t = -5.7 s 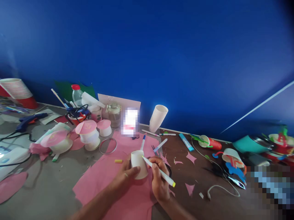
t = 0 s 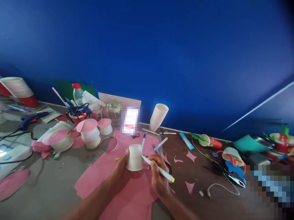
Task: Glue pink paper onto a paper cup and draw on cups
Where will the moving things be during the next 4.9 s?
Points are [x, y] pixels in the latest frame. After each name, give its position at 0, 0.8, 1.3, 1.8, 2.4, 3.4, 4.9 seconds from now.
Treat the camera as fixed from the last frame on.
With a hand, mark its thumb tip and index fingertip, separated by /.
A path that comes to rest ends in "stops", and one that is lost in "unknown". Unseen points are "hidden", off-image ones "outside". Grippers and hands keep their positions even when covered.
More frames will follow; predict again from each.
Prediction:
small white paper cup: [135, 158] hidden hidden hidden [133, 154] [135, 158] [134, 152]
white marker with yellow end: [158, 169] [158, 170] [157, 173] [158, 169] hidden [150, 160] [149, 158]
right hand: [153, 160]/[148, 162] [152, 161]/[148, 170] [150, 166]/[147, 163] [153, 162]/[149, 155] unknown

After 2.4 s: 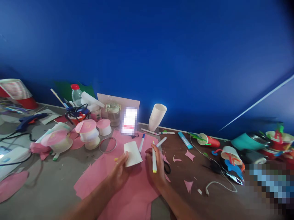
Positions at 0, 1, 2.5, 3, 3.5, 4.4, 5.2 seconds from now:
white marker with yellow end: hidden [149, 159] [154, 161] [151, 194] [146, 189] [140, 182] [141, 188]
yellow marker cap: [116, 159] [116, 159] hidden [116, 157] [120, 162] [125, 167] [125, 170]
left hand: [129, 150]/[135, 152] [138, 162]/[132, 148] [118, 161]/[119, 162] [118, 156]/[118, 156] [122, 160]/[121, 162] [125, 164]/[126, 169] [128, 168]/[126, 174]

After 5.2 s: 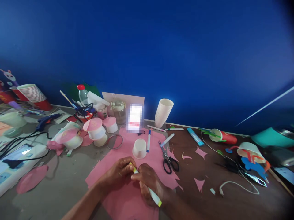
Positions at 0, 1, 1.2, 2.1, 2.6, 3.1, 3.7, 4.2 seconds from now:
white marker with yellow end: [147, 186] [135, 180] stops
yellow marker cap: [132, 167] [130, 159] stops
white marker with blue end: [149, 142] [149, 142] [149, 142] [151, 144] [153, 157] stops
blue marker cap: [150, 132] [150, 132] [150, 132] [145, 137] [142, 161] [138, 170] [139, 167] [140, 166]
left hand: [134, 165]/[134, 171] [124, 147]/[126, 147] [123, 148]/[126, 147] [126, 151]/[129, 149] [135, 167]/[138, 159] [145, 172]/[145, 174] [143, 170]/[138, 178] [144, 168]/[138, 175]
right hand: [140, 182]/[132, 181] [142, 168]/[134, 163] [145, 161]/[139, 158] [156, 151]/[151, 150] [167, 147]/[167, 144] [145, 158]/[142, 165] [148, 158]/[146, 168] [147, 158]/[145, 167]

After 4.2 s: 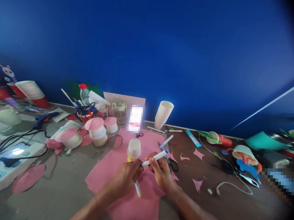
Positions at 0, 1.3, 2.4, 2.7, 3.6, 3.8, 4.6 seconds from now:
small white paper cup: [134, 148] [134, 148] [138, 142] stops
white marker with blue end: [154, 159] [151, 150] [163, 152] [156, 158] [154, 162] [156, 159] [156, 158]
blue marker cap: [141, 166] [126, 154] [130, 142] [131, 143] stops
left hand: [145, 168]/[138, 174] [134, 151]/[134, 149] [138, 145]/[141, 139] [138, 147]/[141, 140] [139, 148]/[140, 140] [138, 149]/[141, 141] [138, 149]/[140, 142]
right hand: [148, 157]/[146, 167] [144, 152]/[145, 144] [163, 151]/[154, 149] [156, 157]/[150, 151] [151, 159]/[146, 154] [154, 157]/[149, 153] [154, 156]/[150, 152]

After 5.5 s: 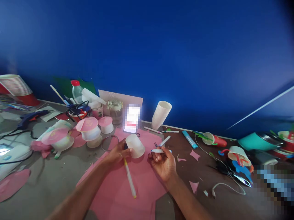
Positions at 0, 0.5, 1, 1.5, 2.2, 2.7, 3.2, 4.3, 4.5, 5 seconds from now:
white marker with blue end: [158, 151] [159, 151] [157, 157] [158, 156] [158, 152] [158, 152] [156, 156] [159, 158] [158, 157] [153, 163]
right hand: [163, 143]/[159, 153] [160, 144]/[157, 151] [154, 152]/[150, 154] [155, 149]/[150, 152] [158, 148]/[154, 150] [157, 150]/[154, 150] [156, 153]/[149, 152] [156, 154]/[150, 154] [155, 153]/[150, 152] [149, 159]/[144, 160]

